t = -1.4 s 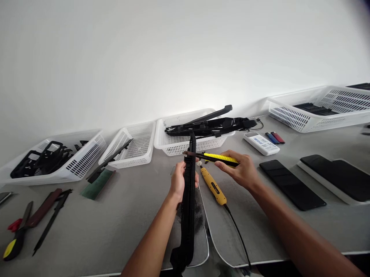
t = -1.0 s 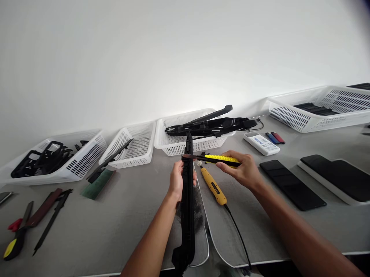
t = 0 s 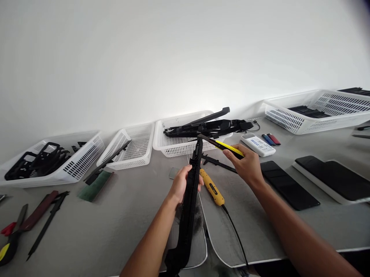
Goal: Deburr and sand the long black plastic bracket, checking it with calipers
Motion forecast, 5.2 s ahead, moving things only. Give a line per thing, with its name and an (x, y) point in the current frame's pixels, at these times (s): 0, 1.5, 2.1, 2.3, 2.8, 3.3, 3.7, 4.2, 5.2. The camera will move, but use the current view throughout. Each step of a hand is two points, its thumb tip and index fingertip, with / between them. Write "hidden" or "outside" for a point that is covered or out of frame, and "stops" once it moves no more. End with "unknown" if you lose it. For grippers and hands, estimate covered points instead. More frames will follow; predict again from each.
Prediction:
long black plastic bracket: (189, 205) (192, 197) (188, 191) stops
hand file with yellow and black handle: (222, 146) (222, 146) (221, 152) (222, 149) (223, 146) (223, 143) (226, 141) (222, 148) (225, 139)
left hand: (192, 163)/(202, 163) (201, 174)/(207, 165) (193, 170)/(196, 163) stops
right hand: (224, 149)/(227, 153) (224, 150)/(223, 146) (228, 150)/(225, 155) (228, 150)/(226, 154) (232, 146)/(229, 150) (234, 145)/(231, 149) (234, 144)/(232, 147) (230, 149)/(228, 151) (235, 145)/(232, 146)

